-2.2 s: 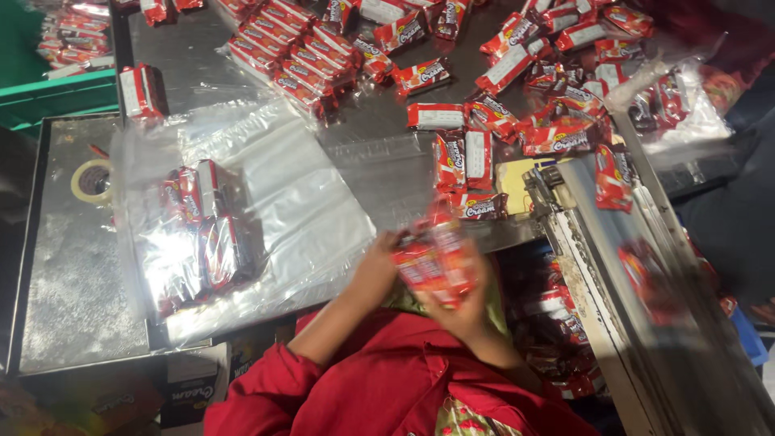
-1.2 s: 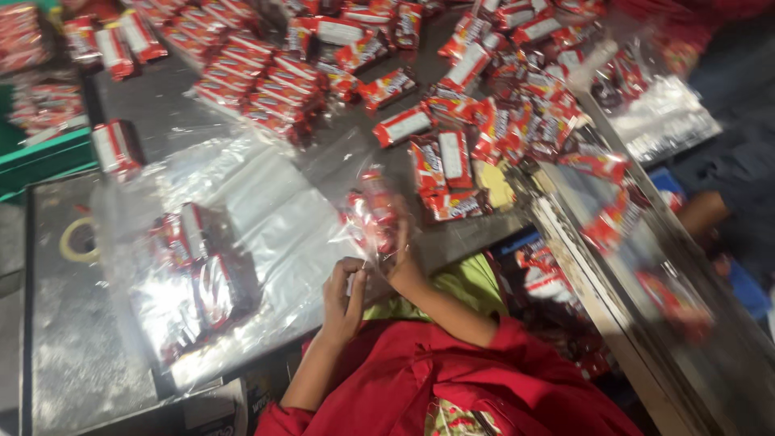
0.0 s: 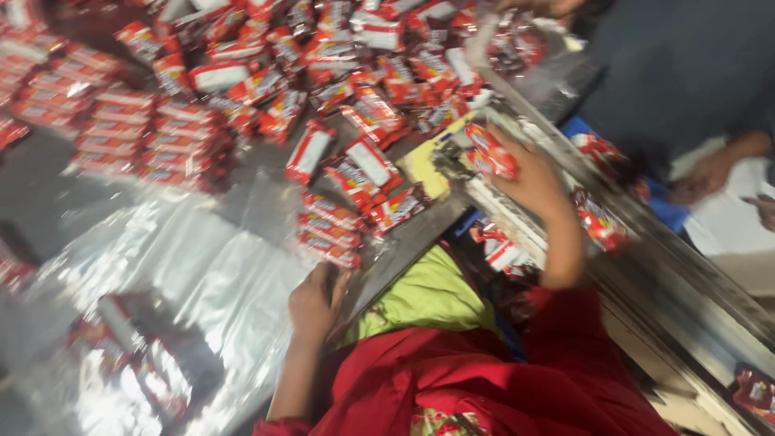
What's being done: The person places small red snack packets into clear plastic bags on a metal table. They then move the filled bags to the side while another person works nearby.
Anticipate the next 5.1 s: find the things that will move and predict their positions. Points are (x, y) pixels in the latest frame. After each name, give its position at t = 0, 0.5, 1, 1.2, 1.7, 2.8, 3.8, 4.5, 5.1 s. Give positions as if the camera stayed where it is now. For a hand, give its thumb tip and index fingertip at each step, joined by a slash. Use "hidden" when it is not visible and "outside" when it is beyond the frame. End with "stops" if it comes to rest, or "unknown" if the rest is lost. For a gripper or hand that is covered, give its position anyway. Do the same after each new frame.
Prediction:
clear plastic bag: (325, 230) (295, 223) (313, 219) (320, 225) (305, 222) (327, 224) (335, 219) (330, 217) (329, 212)
bunch of red snack packets: (331, 230) (296, 195) (305, 193) (323, 205) (301, 202) (318, 198) (326, 198) (319, 196) (317, 191)
bunch of red snack packets: (489, 151) (315, 238) (281, 235) (284, 237) (265, 238) (290, 238) (299, 235) (293, 235) (289, 228)
bunch of red snack packets: hidden hidden hidden hidden (545, 166) (549, 192) (497, 103) (743, 207) (539, 131)
left hand: (345, 275)/(331, 271) (330, 277)/(325, 272) (373, 287)/(361, 273) (342, 265)/(338, 255) (333, 260)/(329, 255) (372, 247)/(360, 254) (376, 247)/(363, 252) (374, 245)/(360, 250) (370, 245)/(357, 249)
right hand: (490, 184)/(493, 129) (342, 257)/(353, 217) (349, 292)/(337, 242) (408, 254)/(398, 228) (539, 200)/(574, 145) (531, 225)/(569, 178) (489, 145)/(517, 84) (704, 233)/outside (526, 172)/(567, 115)

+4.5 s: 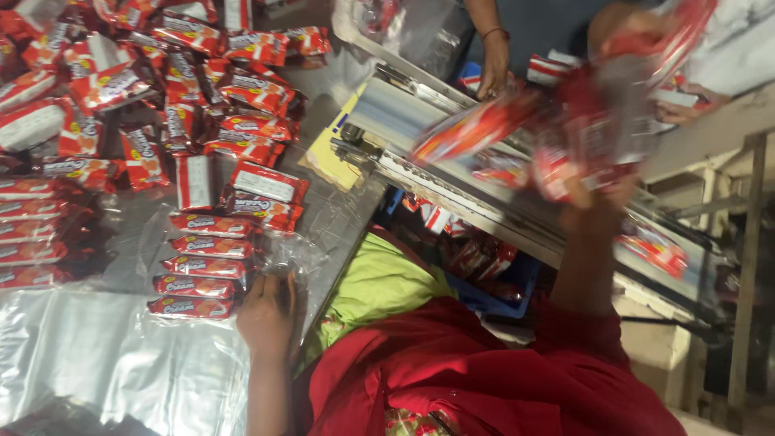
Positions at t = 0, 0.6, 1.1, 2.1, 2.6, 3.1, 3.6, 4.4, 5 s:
clear plastic bag: (224, 266) (219, 261) (219, 276) (222, 260) (222, 262) (226, 263) (193, 276) (15, 234) (15, 234)
bunch of red snack packets: (209, 246) (204, 241) (202, 264) (195, 240) (195, 242) (193, 246) (143, 265) hidden hidden
bunch of red snack packets: (194, 297) (185, 292) (178, 314) (181, 291) (180, 293) (185, 296) (140, 312) hidden hidden
bunch of red snack packets: (593, 133) (410, 109) (308, 301) (272, 259) (272, 259) (274, 258) (226, 267) hidden hidden
bunch of red snack packets: hidden hidden hidden hidden hidden (468, 168) (262, 294) hidden hidden
left hand: (289, 274)/(278, 284) (284, 276)/(273, 284) (239, 301)/(246, 303) (299, 295)/(268, 294) (295, 299)/(267, 302) (285, 297)/(271, 297) (266, 326)/(258, 324) (275, 375)/(267, 355) (278, 319)/(261, 312)
right hand: (571, 166)/(641, 106) (412, 153)/(429, 86) (316, 289)/(311, 272) (417, 189)/(415, 160) (460, 176)/(474, 133) (473, 199)/(481, 149) (278, 305)/(265, 282) (117, 229)/(76, 198) (440, 178)/(446, 131)

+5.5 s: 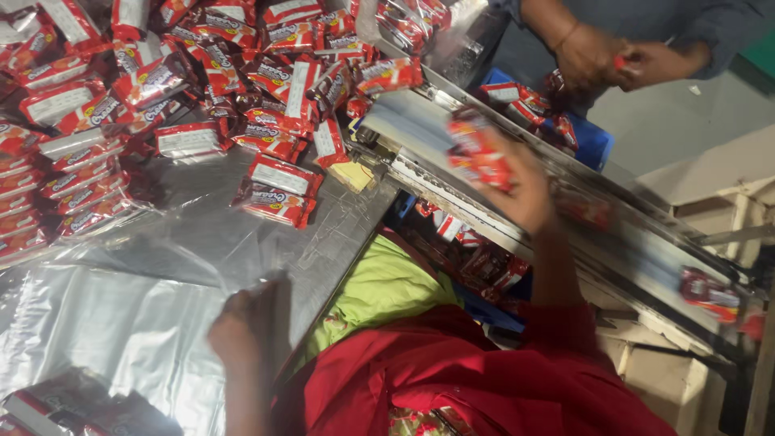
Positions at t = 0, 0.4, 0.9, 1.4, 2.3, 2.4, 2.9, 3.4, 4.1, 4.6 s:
clear plastic bag: (230, 248) (290, 244) (240, 262) (267, 251) (279, 252) (281, 252) (276, 249) (245, 258) (238, 258) (256, 252)
bunch of red snack packets: (481, 151) (435, 160) (262, 279) (277, 269) (270, 247) (272, 247) (270, 246) (226, 239) (219, 235) (219, 239)
bunch of red snack packets: hidden hidden hidden hidden (404, 134) (418, 133) (338, 310) (214, 292) (203, 290) (221, 288)
bunch of red snack packets: hidden hidden hidden hidden hidden hidden hidden (418, 124) (442, 138) (293, 251)
left hand: (263, 292)/(254, 301) (312, 298)/(312, 278) (278, 293)/(275, 280) (314, 308)/(287, 311) (300, 302)/(289, 292) (308, 297)/(291, 292) (261, 295)/(267, 297) (294, 295)/(290, 287) (255, 299)/(261, 297) (327, 298)/(322, 289)
right hand: (475, 189)/(494, 134) (430, 202)/(446, 125) (317, 292)/(298, 283) (301, 307)/(298, 246) (404, 146)/(399, 100) (426, 150)/(423, 107) (358, 308)/(341, 290) (370, 169)/(383, 147) (450, 186)/(469, 116) (301, 273)/(300, 245)

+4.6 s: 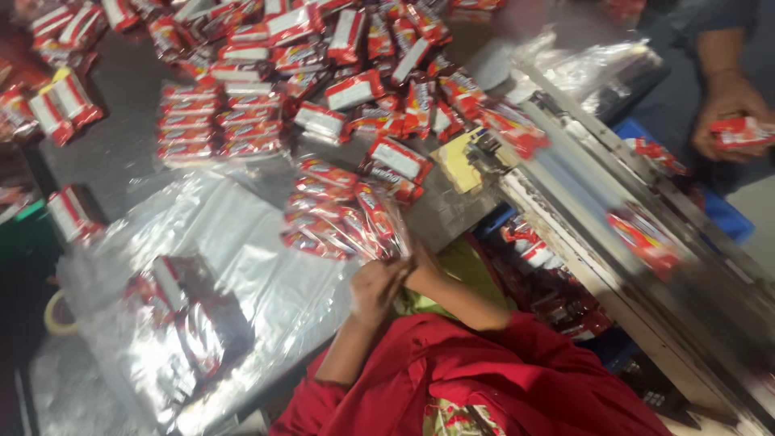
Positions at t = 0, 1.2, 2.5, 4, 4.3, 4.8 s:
clear plastic bag: (345, 216) (337, 211) (200, 141) stops
clear plastic bag: hidden hidden hidden (323, 237) (297, 262) (312, 254)
bunch of red snack packets: hidden hidden hidden (339, 262) (325, 274) (336, 268)
left hand: (400, 275)/(398, 265) (358, 264)/(355, 264) (312, 332)/(308, 307) (354, 272)/(348, 261) (332, 273)/(331, 268) (293, 263)/(305, 261)
right hand: (380, 245)/(384, 221) (409, 281)/(406, 263) (435, 250)/(425, 230) (354, 297)/(359, 241) (344, 301)/(334, 252) (356, 304)/(336, 263)

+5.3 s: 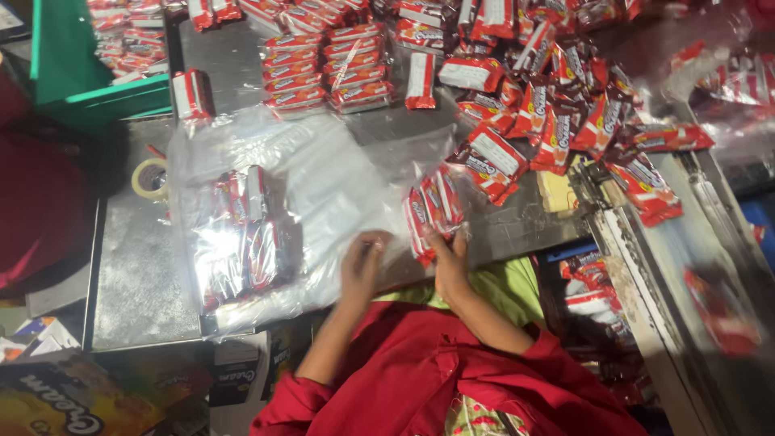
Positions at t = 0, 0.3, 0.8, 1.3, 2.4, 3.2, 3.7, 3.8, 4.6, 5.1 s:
clear plastic bag: (418, 200) (418, 196) (420, 188) (415, 190) (408, 179) (412, 192) (428, 194) (424, 197) (411, 180) (419, 186)
bunch of red snack packets: (434, 216) (424, 209) (442, 192) (431, 192) (429, 152) (430, 165) (424, 165) (429, 168) (422, 144) (415, 152)
bunch of red snack packets: hidden hidden (580, 144) (544, 244) (396, 186) (399, 192) (399, 203) (399, 197) (387, 176) (384, 181)
bunch of red snack packets: hidden hidden hidden hidden (725, 214) (678, 234) (456, 211) (454, 221) (446, 206) (447, 207)
bunch of red snack packets: hidden hidden hidden hidden hidden hidden hidden hidden (638, 101) (461, 292)
left hand: (384, 245)/(386, 241) (424, 263)/(412, 237) (428, 258)/(424, 242) (421, 242)/(416, 235) (444, 245)/(436, 240) (405, 228)/(403, 233) (465, 285)/(459, 272) (461, 273)/(441, 252) (443, 251)/(421, 241) (423, 232)/(423, 233)
right hand: (422, 230)/(449, 197) (427, 266)/(434, 231) (595, 171)/(609, 128) (550, 268)/(543, 219) (691, 235)/(748, 204) (644, 280)/(723, 225) (443, 239)/(471, 204) (450, 237)/(469, 210) (595, 121)/(629, 89) (485, 317)/(479, 275)

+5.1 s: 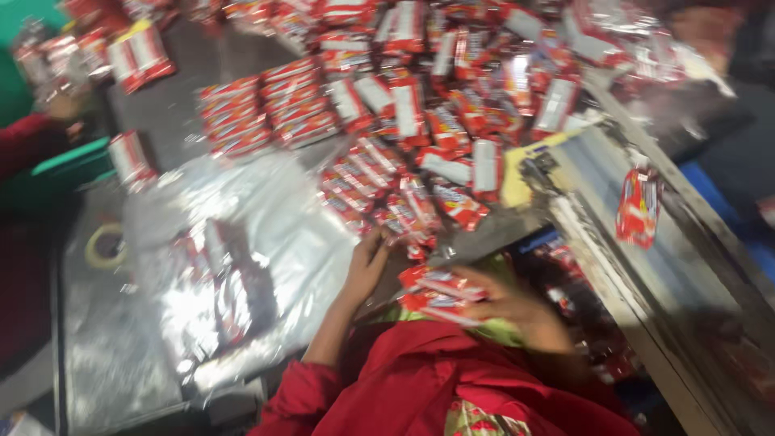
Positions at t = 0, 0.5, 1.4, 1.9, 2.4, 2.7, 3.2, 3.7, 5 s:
clear plastic bag: (381, 200) (343, 203) (288, 70) stops
clear plastic bag: hidden hidden (337, 196) (369, 197) (354, 195) (381, 209) (344, 200) (341, 210) (355, 218)
bunch of red snack packets: (367, 170) (314, 168) hidden hidden hidden hidden hidden hidden hidden
bunch of red snack packets: (343, 203) (291, 201) hidden hidden hidden hidden hidden hidden hidden
bunch of red snack packets: (409, 216) (363, 205) hidden hidden hidden hidden hidden hidden hidden
bunch of red snack packets: (442, 294) (341, 249) hidden hidden hidden hidden hidden hidden hidden
bunch of red snack packets: hidden hidden hidden (617, 177) (708, 216) (564, 213) (384, 242) (387, 249) (393, 238)
left hand: (390, 244)/(392, 245) (358, 286)/(337, 269) (377, 288)/(381, 273) (389, 266)/(389, 248) (371, 244)/(352, 259) (391, 272)/(396, 252) (357, 239)/(359, 228) (367, 246)/(365, 234) (336, 260)/(342, 245)
right hand: (468, 314)/(456, 274) (367, 288)/(363, 258) (454, 195)/(450, 180) (622, 201)/(648, 163) (655, 233)/(725, 190) (551, 252)/(589, 184) (390, 276)/(381, 254) (396, 285)/(402, 239) (395, 266)/(394, 230)

